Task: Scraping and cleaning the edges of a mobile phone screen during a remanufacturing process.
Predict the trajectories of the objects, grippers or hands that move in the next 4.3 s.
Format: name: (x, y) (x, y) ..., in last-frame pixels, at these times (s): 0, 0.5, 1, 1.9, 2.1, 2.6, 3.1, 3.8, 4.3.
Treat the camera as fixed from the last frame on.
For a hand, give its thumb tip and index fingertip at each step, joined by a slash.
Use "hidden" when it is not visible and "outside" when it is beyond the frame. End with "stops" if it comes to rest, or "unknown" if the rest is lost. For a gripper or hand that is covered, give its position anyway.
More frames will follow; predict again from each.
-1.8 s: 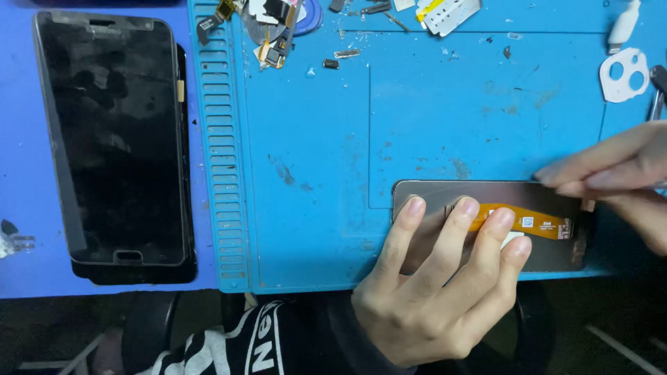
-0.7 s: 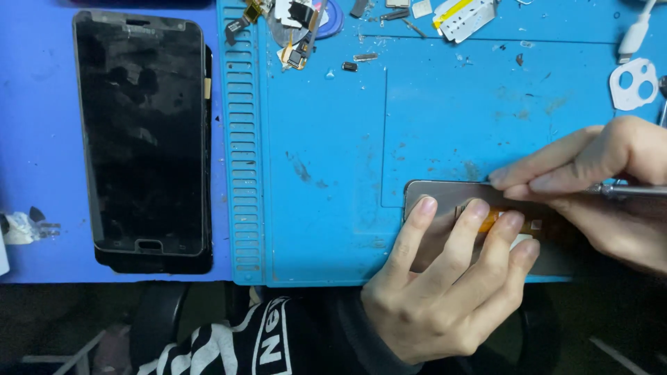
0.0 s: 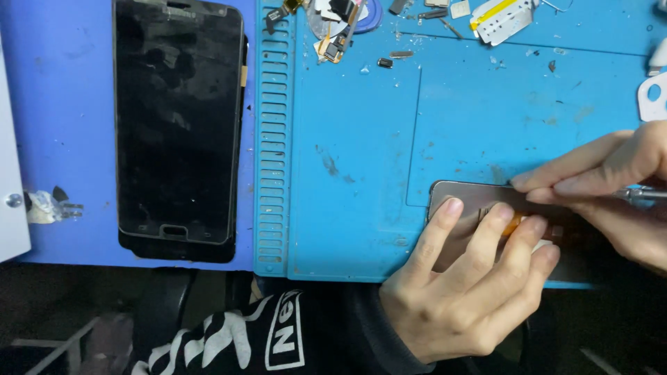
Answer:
phone screen panel with orange flex cable: (518, 231) (511, 233) (499, 230) (484, 225) (473, 198) (489, 179) (493, 203) (513, 212) (523, 218)
metal craft knife scraper: (623, 193) (575, 185) (552, 181) (572, 185) (552, 161) (608, 130) (625, 157) outside outside
left hand: (525, 274)/(532, 247) (519, 280)/(530, 244) (526, 280)/(529, 246) (521, 273)/(532, 243) (450, 189)/(485, 189) (494, 204)/(531, 189) (497, 226)/(534, 219) (506, 243)/(540, 232) (524, 248)/(549, 226)
right hand: (551, 186)/(553, 196) (506, 177)/(529, 171) (496, 179)/(508, 168) (499, 187)/(514, 177) (480, 174)/(494, 166) (546, 139)/(564, 133) (558, 167)/(576, 161) (595, 169)/(613, 163) (612, 177)/(629, 180)

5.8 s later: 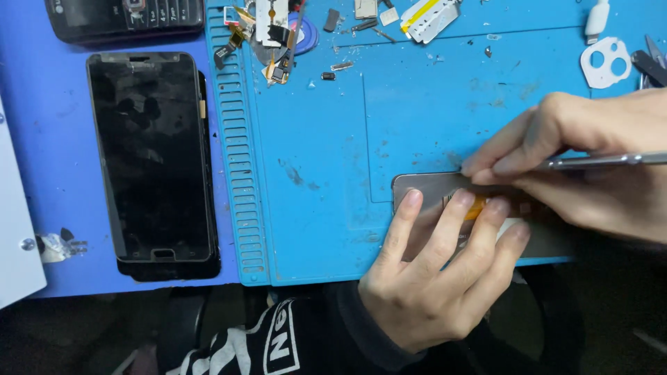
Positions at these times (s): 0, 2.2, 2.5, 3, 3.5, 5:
phone screen panel with orange flex cable: (483, 216) (527, 211) (514, 214) (505, 217) (541, 186) (469, 206)
metal craft knife scraper: (568, 164) hidden outside (650, 190) (650, 164) (636, 129)
left hand: (503, 258)/(514, 223) (523, 281)/(592, 245) (487, 253)/(503, 144) (489, 254)/(458, 164) (547, 287)/(576, 206) (470, 203)/(495, 204)

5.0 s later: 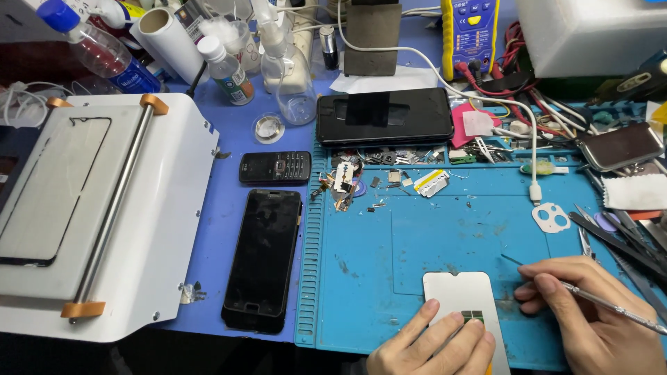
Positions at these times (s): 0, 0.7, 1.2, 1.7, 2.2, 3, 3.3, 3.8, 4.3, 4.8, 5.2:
phone screen panel with orange flex cable: (466, 339) (462, 339) (461, 342) (466, 358) outside outside outside stops
metal craft knife scraper: (586, 295) (579, 295) (578, 295) (584, 306) (586, 338) outside outside (573, 366) (598, 366) stops
left hand: (470, 339)/(481, 336) (465, 339)/(480, 336) (467, 342)/(478, 338) (476, 359)/(487, 333) outside/(495, 360) outside/(489, 362) outside/(488, 365) outside/(485, 365) outside/(484, 366) outside/(485, 373) outside/(483, 371)
right hand: (545, 276)/(530, 271) (544, 279)/(528, 274) (542, 279)/(526, 272) (541, 286)/(537, 279) (548, 324)/(551, 321) (556, 361)/(556, 358) (556, 362)/(555, 364) (531, 345)/(540, 348) (558, 358)/(553, 358) (564, 360)/(552, 357) (566, 358)/(557, 363)

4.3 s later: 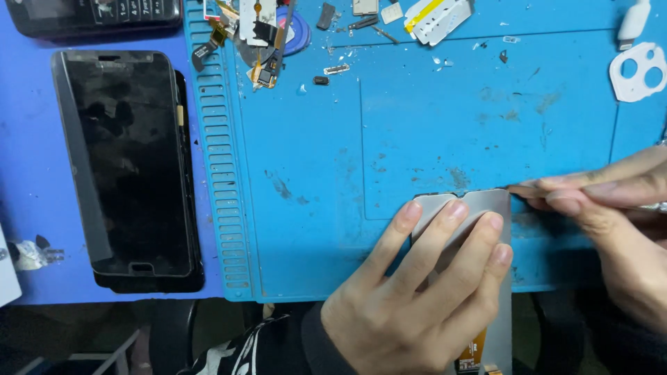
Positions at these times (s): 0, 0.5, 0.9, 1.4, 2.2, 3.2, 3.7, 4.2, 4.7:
metal craft knife scraper: (615, 202) (607, 196) (609, 195) (609, 192) (604, 191) (606, 193) (615, 195) (615, 195) (619, 198)
right hand: (559, 193)/(554, 193) (561, 192)/(546, 188) (568, 191)/(551, 196) (564, 186)/(550, 191) (558, 178)/(553, 186) (561, 184)/(577, 176) (563, 182)/(563, 194) (560, 180)/(572, 179) (554, 180)/(557, 194)

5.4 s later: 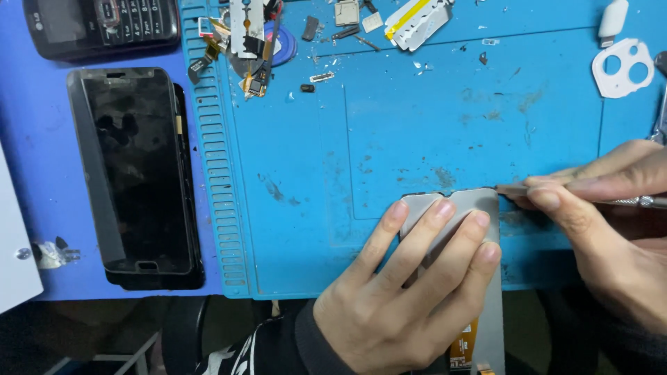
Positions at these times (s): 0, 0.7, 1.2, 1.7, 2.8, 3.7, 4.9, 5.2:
phone screen panel with orange flex cable: (451, 285) (439, 282) (353, 234) (383, 208) (404, 191) (396, 193) stops
metal craft knife scraper: (608, 199) (605, 205) (616, 199) (637, 180) (594, 277) (595, 262) (589, 265) (588, 259)
left hand: (471, 281)/(484, 246) (442, 358)/(486, 370) (267, 250)/(303, 200) (331, 228)/(341, 158) (498, 210)/(494, 129) (497, 203)/(492, 156) (497, 204)/(489, 158) (495, 206)/(486, 158)
right hand: (546, 180)/(551, 192) (536, 191)/(562, 196) (552, 183)/(580, 187) (587, 158)/(622, 141) (553, 248)/(560, 242) (541, 219)/(548, 219) (539, 221)/(532, 227) (540, 224)/(532, 226)

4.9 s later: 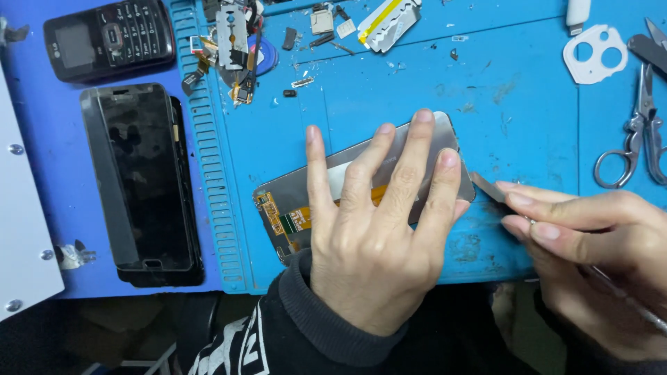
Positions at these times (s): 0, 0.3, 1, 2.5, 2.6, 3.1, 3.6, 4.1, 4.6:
phone screen panel with orange flex cable: (365, 194) (363, 193) (364, 200) (357, 204) stops
metal craft knife scraper: (572, 256) (571, 250) (599, 221) (568, 236) (565, 237) (566, 224) (566, 223) (562, 223) (567, 221)
left hand: (463, 197)/(446, 153) (461, 200)/(443, 154) (459, 216)/(444, 171) (449, 212)/(422, 199) (452, 212)/(422, 200) (456, 214)/(423, 196) (454, 213)/(423, 200) (445, 206)/(420, 199) (435, 203)/(417, 206)
right hand: (522, 215)/(515, 221) (522, 218)/(513, 221) (536, 186)/(557, 188) (505, 193)/(528, 221) (506, 194)/(533, 223) (508, 189)/(536, 213) (508, 190)/(543, 204) (508, 187)/(534, 209) (510, 187)/(535, 205)

